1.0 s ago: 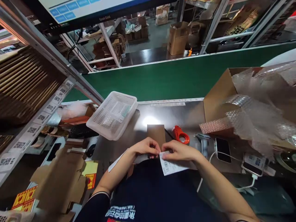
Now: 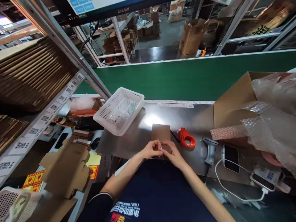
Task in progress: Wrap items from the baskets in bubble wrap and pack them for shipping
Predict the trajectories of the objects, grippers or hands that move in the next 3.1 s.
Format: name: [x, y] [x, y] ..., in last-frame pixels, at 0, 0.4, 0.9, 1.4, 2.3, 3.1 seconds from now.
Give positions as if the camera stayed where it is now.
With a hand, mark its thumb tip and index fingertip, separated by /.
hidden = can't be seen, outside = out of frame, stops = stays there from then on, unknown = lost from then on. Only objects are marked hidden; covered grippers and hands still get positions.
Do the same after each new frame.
white shipping label: [161, 150] [165, 156] [176, 162] [175, 161] [161, 138] [160, 135]
curled label backing paper: hidden hidden hidden hidden [155, 150] [143, 153]
left hand: [165, 154]/[158, 149] [163, 149]/[158, 146] [168, 151]/[165, 153] [168, 150]/[163, 152] [156, 159]/[152, 158] [144, 161]/[140, 163]
right hand: [160, 149]/[160, 146] [160, 147]/[162, 149] [167, 153]/[171, 155] [166, 152]/[170, 154] [167, 128]/[166, 130] [159, 141]/[162, 131]

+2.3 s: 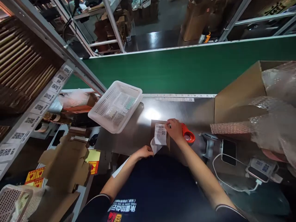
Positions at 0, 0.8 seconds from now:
curled label backing paper: [154, 147] [142, 150]
left hand: [156, 155]/[152, 155] [143, 158]/[139, 160]
right hand: [166, 125]/[166, 126] [159, 138]/[161, 127]

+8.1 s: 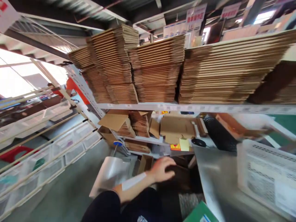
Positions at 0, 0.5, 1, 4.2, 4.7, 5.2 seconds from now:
small slotted flat carton: [142, 113] [144, 113] [190, 174] hidden hidden hidden
plain flat cardboard piece: hidden hidden hidden [82, 50] outside [224, 136]
left hand: [175, 176]/[173, 166] [143, 112]/[143, 117] [173, 165]/[168, 168] [76, 55]/[75, 44] [28, 23]/[29, 24] [189, 134]/[186, 127]

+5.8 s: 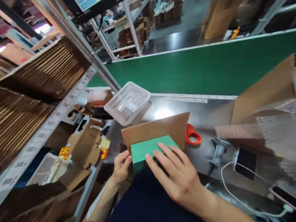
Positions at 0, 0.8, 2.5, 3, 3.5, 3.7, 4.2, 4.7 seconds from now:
green product box: [150, 153] [149, 144] [162, 135] [162, 135] [162, 135] [162, 135] [162, 135] [166, 132]
plain flat cardboard piece: [157, 131] [130, 137] hidden hidden hidden [135, 100] [137, 101] [138, 101]
gray barcode scanner: [219, 147] [219, 147] [214, 137] [219, 142] [161, 122] [145, 113] [191, 143] [186, 147]
left hand: [132, 156]/[137, 157] [116, 138]/[122, 138] unknown
right hand: [157, 167]/[146, 158] [151, 149]/[148, 139] [208, 148]/[214, 146] [219, 147]/[221, 148] [162, 129]/[164, 127] [147, 122]/[150, 120] [185, 145]/[190, 147] [181, 151]/[184, 151]

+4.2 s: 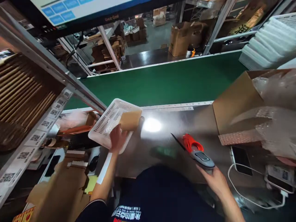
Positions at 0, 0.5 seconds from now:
gray barcode scanner: [203, 160] [199, 168]
left hand: [127, 133]/[125, 126] [164, 152]/[169, 145]
right hand: [196, 162]/[198, 161] [195, 172]/[196, 169]

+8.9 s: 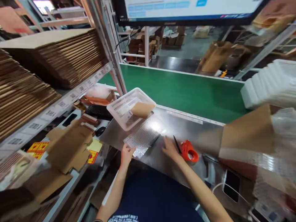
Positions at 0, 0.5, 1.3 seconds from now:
bubble wrap sheet: [144, 136] [132, 146] [142, 138]
left hand: [138, 146]/[133, 147] [124, 156]/[120, 162] [141, 145]/[143, 142]
right hand: [165, 146]/[162, 135] [156, 142]/[152, 138] [162, 161]/[167, 159]

